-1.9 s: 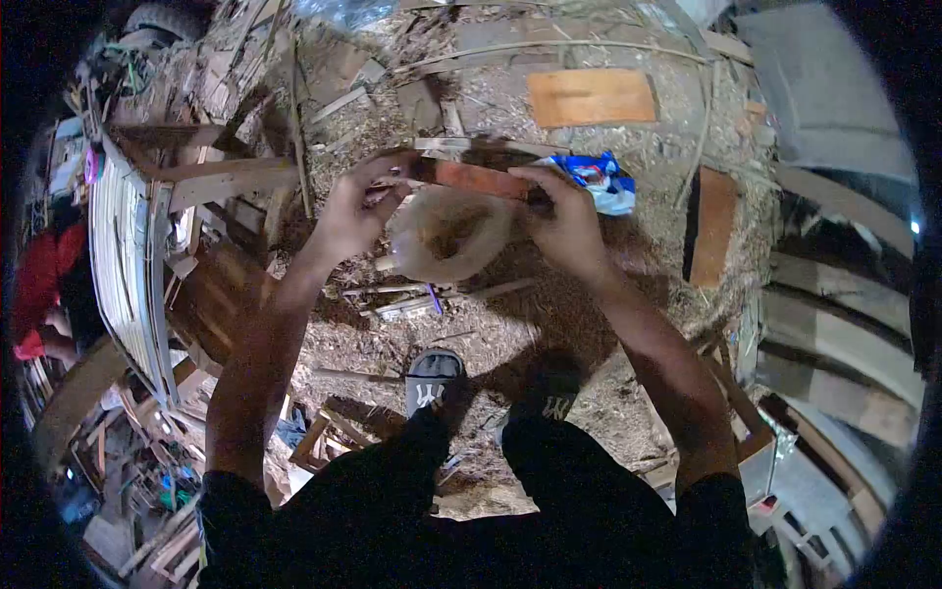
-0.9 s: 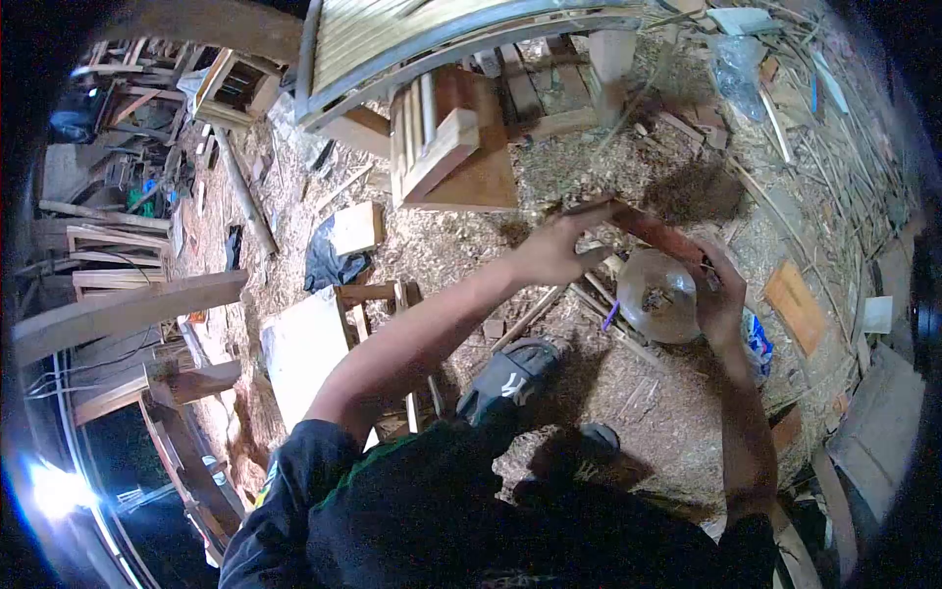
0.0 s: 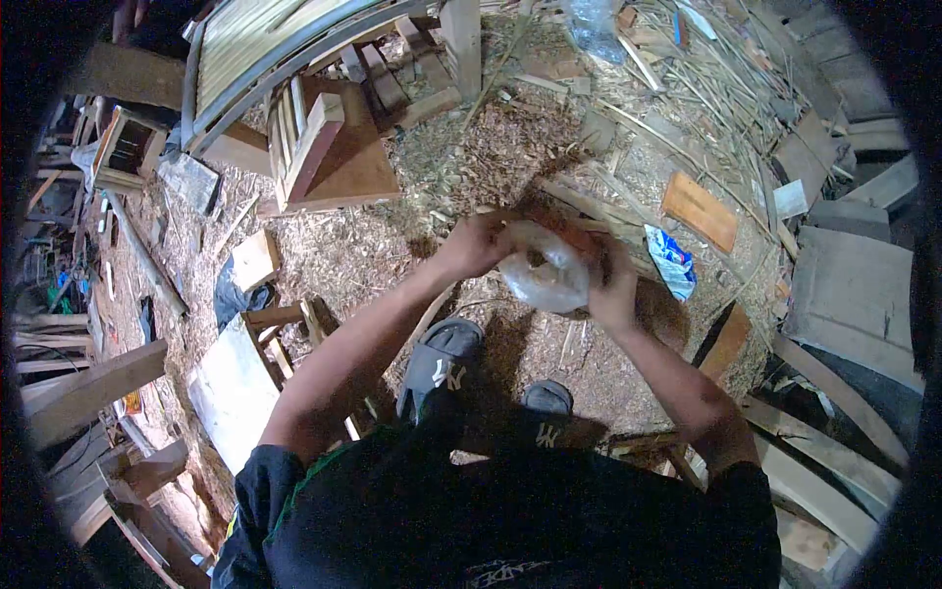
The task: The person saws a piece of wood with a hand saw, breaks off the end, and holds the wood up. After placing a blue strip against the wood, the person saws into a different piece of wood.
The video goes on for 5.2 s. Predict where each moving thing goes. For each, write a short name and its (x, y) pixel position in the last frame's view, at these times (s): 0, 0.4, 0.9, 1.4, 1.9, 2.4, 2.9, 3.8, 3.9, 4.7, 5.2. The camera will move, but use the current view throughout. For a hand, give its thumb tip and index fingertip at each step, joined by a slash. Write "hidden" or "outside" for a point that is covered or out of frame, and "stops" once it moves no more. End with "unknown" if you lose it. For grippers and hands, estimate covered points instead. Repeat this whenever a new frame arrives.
short reddish-brown wood piece: (562, 234) (560, 217) (624, 167) (613, 183) (591, 192) (588, 186) (591, 180) (593, 148) (599, 145) (582, 167) (582, 167)
clear plastic bag: (546, 267) (545, 265) (542, 163) stops
left hand: (518, 238)/(513, 214) (520, 220)/(521, 208) (498, 134)/(494, 116) (549, 167)/(547, 148) (542, 167)/(546, 161) (527, 149)/(536, 145) (532, 156)/(536, 140) (538, 117)/(537, 106) (544, 118)/(541, 105) (583, 59)/(571, 46) (557, 99)/(551, 70)
right hand: (596, 254)/(601, 234) (597, 247)/(598, 217) (660, 197)/(665, 179) (664, 205)/(670, 186) (656, 199)/(650, 182) (664, 200)/(654, 190) (664, 194)/(651, 184) (637, 164)/(641, 148) (642, 159)/(647, 144) (690, 117)/(695, 110) (687, 52)/(692, 49)

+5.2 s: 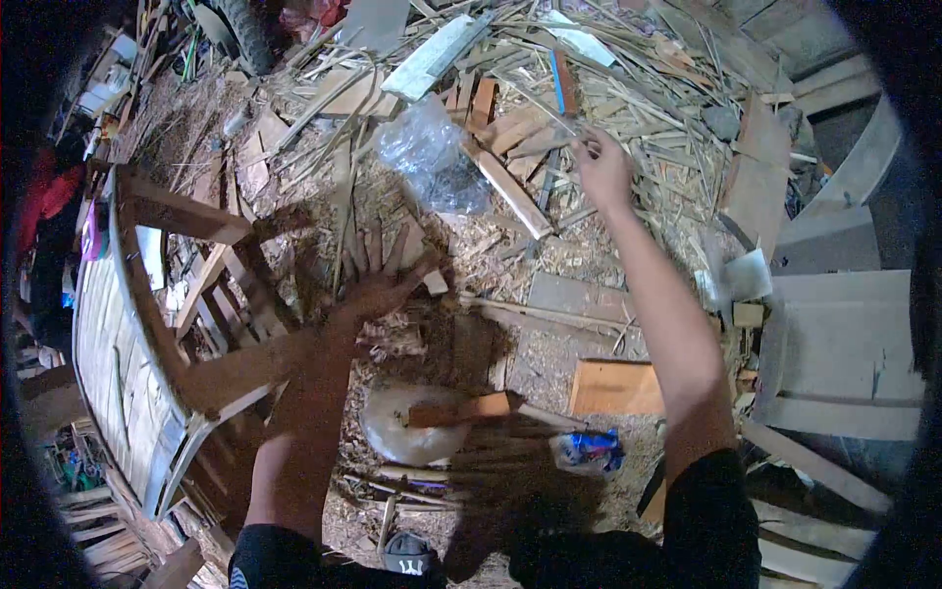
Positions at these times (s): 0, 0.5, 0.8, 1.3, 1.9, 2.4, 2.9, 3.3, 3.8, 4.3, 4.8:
wood strip with blue edge: (562, 82) (562, 80) (558, 83) (565, 107) (581, 141) (577, 225) (464, 365) (471, 403) (470, 398) stops
left hand: (420, 287)/(405, 239) (419, 285)/(399, 235) (419, 285)/(398, 238) (412, 285)/(401, 234) (415, 274)/(400, 236) (378, 345)/(388, 314) (345, 390)/(378, 389) (394, 429)/(392, 396) (389, 422)/(396, 402) (383, 407)/(403, 400) (406, 404)/(405, 391)
right hand: (574, 140)/(582, 125) (564, 107)/(576, 101) (570, 106)/(579, 109) (624, 122)/(615, 125) (656, 186)/(635, 191) (659, 274)/(634, 285) (555, 381)/(548, 371) (542, 419)/(541, 388) (537, 400)/(536, 373) (526, 380)/(521, 372) (511, 389)/(516, 374)

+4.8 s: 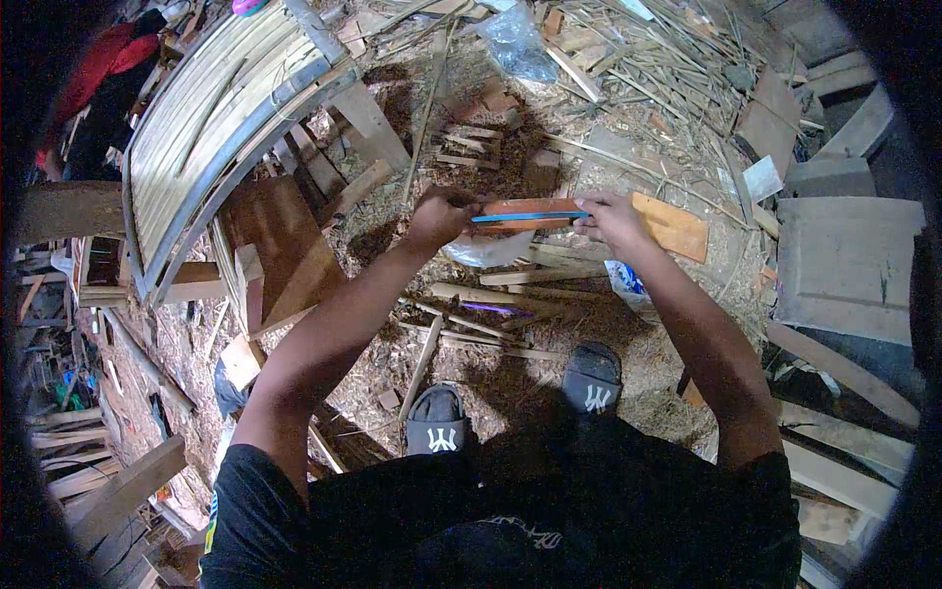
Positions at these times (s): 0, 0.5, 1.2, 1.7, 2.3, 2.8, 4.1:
short reddish-brown wood piece: (524, 225) (520, 233) (526, 225) (528, 218) (527, 216) (527, 211) (527, 205)
wood strip with blue edge: (531, 211) (526, 220) (536, 213) (537, 206) (535, 203) (535, 196) (535, 190)
left hand: (477, 208)/(475, 204) (481, 215)/(484, 211) (480, 200)/(483, 198) (481, 205)/(480, 202) (466, 185)/(481, 192) (469, 180)/(486, 188) (473, 192)/(484, 182)
right hand: (577, 195)/(577, 195) (569, 208)/(574, 206) (578, 206)/(576, 200) (582, 200)/(576, 196) (582, 195)/(580, 195) (588, 186)/(583, 188) (602, 175)/(587, 181)

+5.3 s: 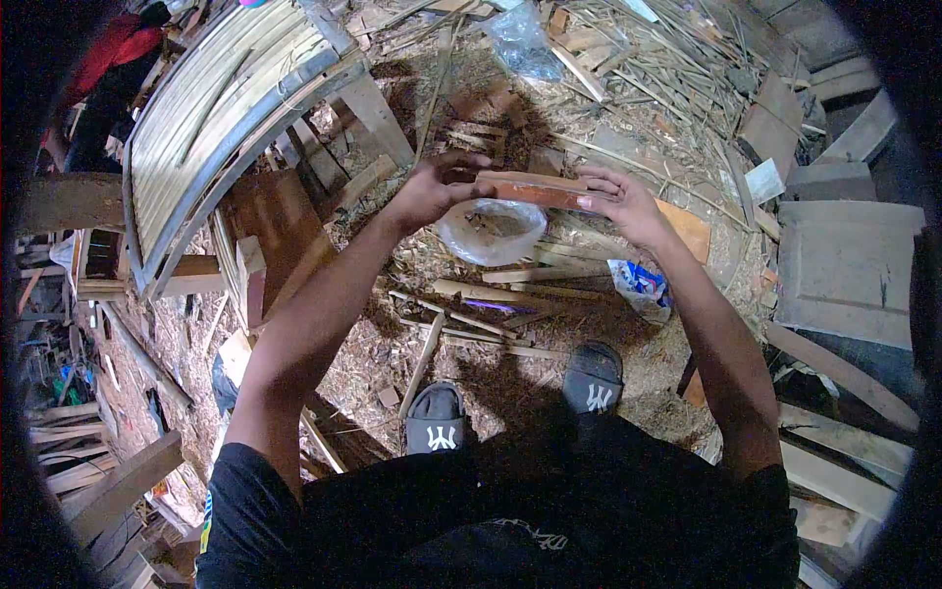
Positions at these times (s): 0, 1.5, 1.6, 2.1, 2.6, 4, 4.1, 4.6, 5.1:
left hand: (490, 182)/(486, 161) (494, 209)/(497, 162) (495, 210)/(500, 163) (494, 208)/(499, 165) (495, 202)/(498, 171) stops
right hand: (579, 199)/(575, 169) (577, 196)/(570, 178) (579, 193)/(571, 176) (577, 195)/(568, 183) stops

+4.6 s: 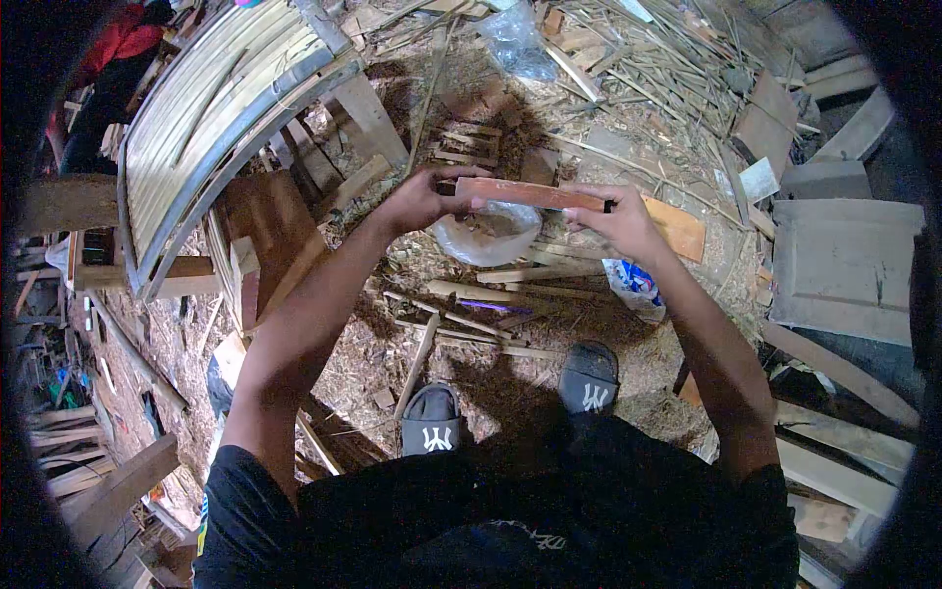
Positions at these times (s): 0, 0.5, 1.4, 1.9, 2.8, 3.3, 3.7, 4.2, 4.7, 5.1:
short reddish-brown wood piece: (515, 191) (514, 191) (514, 198) (519, 187) (518, 197) (521, 173) (526, 161) (596, 102) hidden hidden
wood strip with blue edge: (545, 191) (535, 182) (530, 183) (542, 189) (534, 189) (537, 190) (540, 177) (623, 128) hidden hidden
left hand: (480, 204)/(485, 176) (483, 201)/(488, 170) (480, 212)/(488, 164) (476, 190)/(480, 166) (481, 193)/(485, 166) (486, 195)/(484, 159) (484, 182)/(473, 148) (513, 131)/(501, 86) unknown
right hand: (568, 208)/(561, 187) (570, 210)/(562, 185) (569, 208)/(577, 184) (576, 201)/(580, 182) (568, 208)/(575, 178) (569, 204)/(570, 170) (576, 188)/(575, 150) (688, 147)/(678, 89) unknown

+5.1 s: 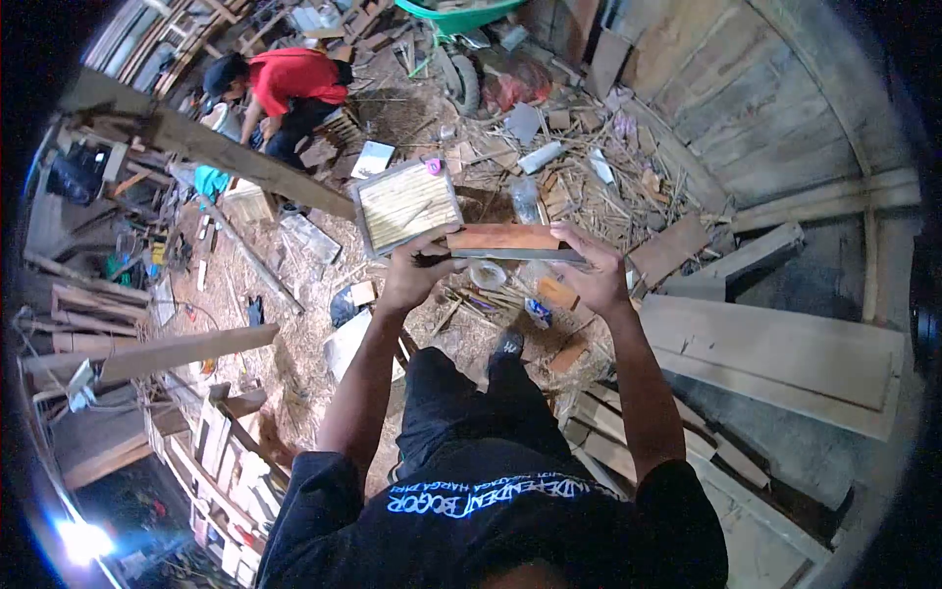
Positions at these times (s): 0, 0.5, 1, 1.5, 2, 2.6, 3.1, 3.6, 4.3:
short reddish-brown wood piece: (502, 237) (337, 326) (271, 462) (276, 513) (276, 527) (286, 549) (299, 564) (311, 564) (309, 565)
wood strip with blue edge: (517, 253) (359, 336) (282, 462) (278, 506) (272, 518) (279, 541) (294, 558) stops
left hand: (457, 261)/(453, 225) (294, 343)/(304, 332) (268, 484)/(267, 472) (285, 539)/(281, 531) (286, 550)/(285, 546) (299, 566)/(302, 564) (310, 575)/(314, 573) (321, 573)/(325, 572) (301, 567)/(305, 567)
right hand: (557, 260)/(556, 224) (396, 312)/(364, 299) (287, 441)/(260, 446) (258, 496)/(248, 479) (255, 509)/(256, 502) (264, 538)/(258, 526) (284, 559)/(279, 548) (298, 561)/(293, 550) (299, 562)/(296, 552)

